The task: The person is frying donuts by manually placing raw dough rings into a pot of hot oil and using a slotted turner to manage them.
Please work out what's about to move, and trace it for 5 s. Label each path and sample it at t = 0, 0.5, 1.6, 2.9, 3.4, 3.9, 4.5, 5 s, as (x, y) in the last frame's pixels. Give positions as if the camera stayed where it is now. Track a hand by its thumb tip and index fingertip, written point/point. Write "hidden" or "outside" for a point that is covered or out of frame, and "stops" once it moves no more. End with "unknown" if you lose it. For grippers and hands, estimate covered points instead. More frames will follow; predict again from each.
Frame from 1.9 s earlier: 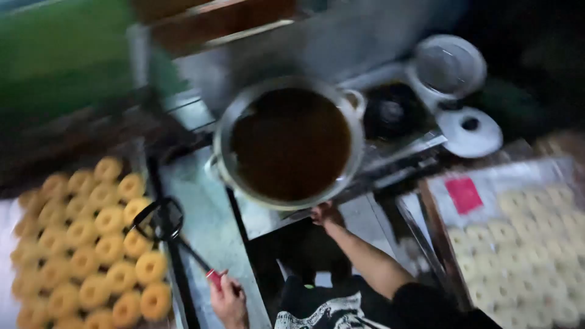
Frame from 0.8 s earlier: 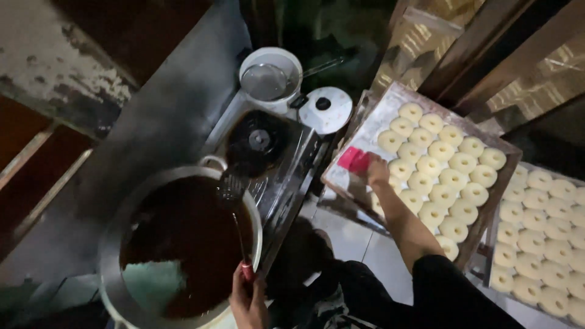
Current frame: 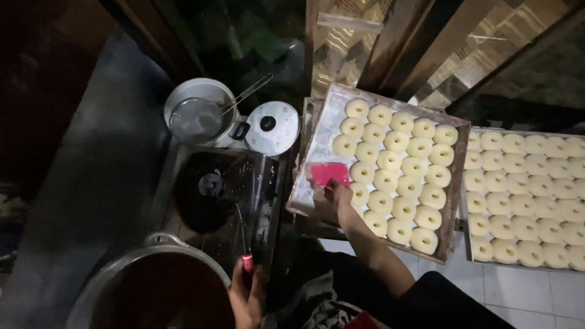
black slotted turner with red handle: (241, 224) (231, 221) (218, 245) outside outside (226, 260) (213, 270) (173, 325)
pink plastic dough scraper: (329, 175) (331, 166) (331, 156) (206, 308) (310, 156) (339, 149) (342, 140) (317, 154)
pale dough ring: (345, 145) (345, 145) (342, 149) outside stops
pale dough ring: (352, 128) (352, 128) (352, 128) (352, 128) (352, 128) (352, 128) (352, 132) (306, 141)
left hand: (257, 268)/(257, 269) (249, 260)/(247, 251) (245, 279)/(240, 274) outside outside (238, 296)/(228, 290) (229, 302)/(222, 299) outside
right hand: (330, 178)/(329, 181) (327, 171)/(331, 172) (335, 159)/(343, 161) (206, 298)/(207, 300) (313, 166)/(316, 165) (327, 156)/(331, 158) (352, 146)/(356, 141) (323, 152)/(323, 145)

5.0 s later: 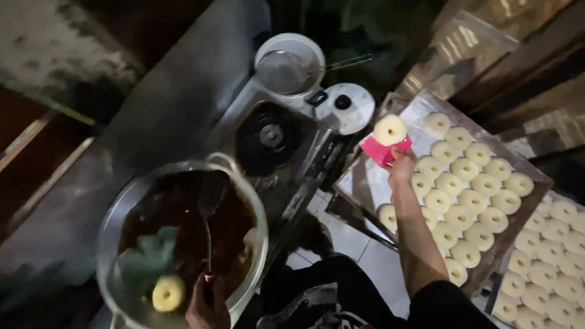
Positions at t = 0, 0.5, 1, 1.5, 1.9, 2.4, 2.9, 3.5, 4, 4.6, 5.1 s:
black slotted turner with red handle: (207, 238) (164, 307) (164, 319) (188, 291) (266, 217) hidden hidden (214, 259) outside (201, 318) (199, 325)
pink plastic dough scraper: (384, 149) (269, 213) (220, 256) (327, 144) (411, 151) (412, 141) (419, 131) (355, 152) (240, 240) (259, 192) (365, 146)
pale dough ring: (389, 130) (238, 216) (184, 289) (143, 297) stops
pale dough ring: (437, 124) (437, 124) (437, 124) (437, 124) (437, 124) (429, 132) (436, 126) (353, 136) (212, 252) (157, 307) (157, 307)
left hand: (219, 280)/(207, 273) outside outside (198, 324)/(198, 318) (265, 246)/(262, 239) unknown
right hand: (392, 149)/(395, 142) (271, 205)/(263, 194) (218, 241)/(222, 246) (335, 145)/(332, 137) (412, 155)/(411, 155) (399, 148)/(403, 154) (422, 133)/(426, 140) (368, 145)/(372, 153) (238, 227)/(237, 230) (265, 183)/(268, 185) (382, 152)/(378, 140)

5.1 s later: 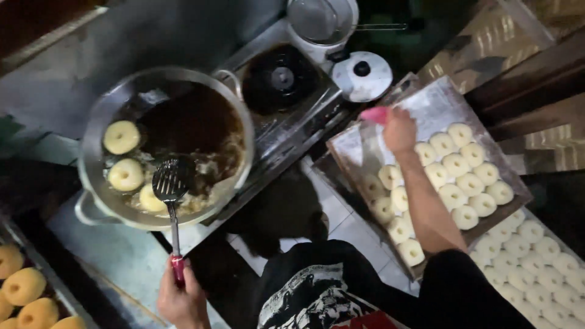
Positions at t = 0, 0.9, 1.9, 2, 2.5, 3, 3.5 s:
black slotted turner with red handle: (174, 222) (271, 199) (205, 226) (175, 226) (159, 214) (175, 215) (253, 196)
pink plastic dough scraper: (376, 115) (376, 141) (376, 141) (376, 141) (376, 141) (376, 140) (370, 141)
pale dough ring: (371, 187) (379, 184) (322, 139) (243, 148) (160, 181) stops
left hand: (185, 264)/(171, 256) (279, 239)/(265, 230) (218, 263)/(206, 255) (191, 266)/(178, 258) (167, 254)/(158, 246) (181, 253)/(170, 245) (260, 235)/(249, 225)
right hand: (390, 124)/(390, 111) (358, 180)/(360, 180) (324, 133)/(315, 122) (252, 141)/(248, 129) (220, 141)/(223, 129) (383, 136)/(384, 126) (374, 147)/(370, 133)

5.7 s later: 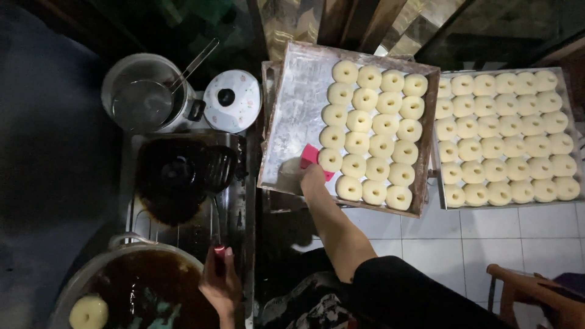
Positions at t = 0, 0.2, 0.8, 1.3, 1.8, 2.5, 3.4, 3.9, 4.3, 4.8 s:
black slotted turner with red handle: (216, 215) (218, 219) (211, 227) (169, 280) outside outside outside outside (245, 266) (222, 251)
pink plastic dough scraper: (315, 161) (316, 161) (314, 160) (291, 163) (209, 272) (165, 279) (281, 152) (283, 142) (309, 141) (316, 162)
pale dough ring: (330, 160) (330, 160) (328, 158) (289, 146) (188, 270) outside stops
left hand: (227, 252)/(227, 254) (227, 253)/(226, 250) (222, 265)/(227, 264) (194, 313)/(179, 308) outside outside outside outside (274, 294)/(258, 292) (240, 290)/(229, 281)
right hand: (313, 166)/(308, 167) (317, 169)/(317, 173) (313, 166)/(320, 166) (299, 162)/(301, 151) (211, 256)/(196, 252) (173, 252)/(170, 254) (293, 137)/(291, 139) (289, 135)/(287, 129) (316, 138)/(316, 134) (320, 151)/(316, 146)

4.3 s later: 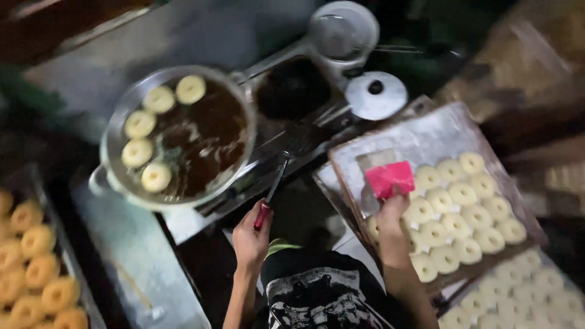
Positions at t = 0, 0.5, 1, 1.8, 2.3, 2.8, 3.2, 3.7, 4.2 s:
black slotted turner with red handle: (279, 178) (280, 153) (271, 153) (271, 140) (269, 142) (232, 143) (160, 178) (133, 211) (135, 198)
pink plastic dough scraper: (389, 178) (378, 193) (383, 165) (380, 193) (390, 185) (388, 189) (346, 158) (231, 160) (227, 135)
pale dough ring: (155, 177) (155, 177) (155, 177) (155, 177) (155, 177) (155, 177) (155, 177) (139, 179) (119, 150)
pale dough ring: (409, 190) (409, 190) (409, 190) (409, 190) (405, 187) (403, 187) (342, 135) (185, 146) (123, 160)
left hand: (272, 213)/(264, 201) (262, 184)/(261, 173) (250, 179)/(249, 173) (251, 165)/(247, 154) (250, 169)/(248, 157) (220, 172)/(214, 160) (148, 207)/(141, 193) (108, 241)/(105, 235) (127, 228)/(120, 215)
right hand: (396, 182)/(398, 180) (389, 192)/(392, 185) (385, 161)/(389, 167) (362, 185)/(363, 197) (385, 189)/(384, 192) (385, 197)/(387, 199) (350, 156)/(361, 145) (232, 152)/(225, 141) (237, 133)/(234, 129)

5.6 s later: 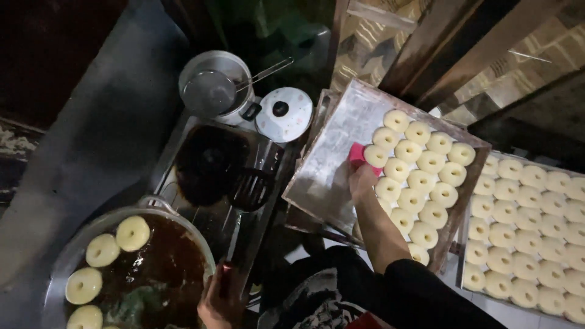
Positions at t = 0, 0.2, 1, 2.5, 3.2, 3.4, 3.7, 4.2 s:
black slotted turner with red handle: (235, 233) (230, 231) outside (195, 271) (221, 238) (202, 254) (162, 317) outside
pink plastic dough scraper: (363, 158) (362, 157) (270, 196) (362, 159) (371, 142) (366, 147) (340, 156) (232, 214)
pale dough ring: (376, 155) (376, 155) (259, 185) outside outside outside outside (151, 324)
pale dough ring: (386, 138) (386, 138) (386, 138) (386, 138) (385, 140) (380, 144) (344, 143) (218, 203)
left hand: (230, 275)/(234, 264) (230, 271)/(220, 262) outside (200, 314)/(188, 308) (223, 278)/(221, 268) (207, 296)/(194, 288) outside outside
right hand: (355, 177)/(361, 173) (352, 161)/(362, 169) (277, 194)/(273, 179) (358, 161)/(359, 159) (384, 140)/(389, 148) (370, 149)/(379, 148) (346, 158)/(346, 151) (235, 205)/(229, 195)

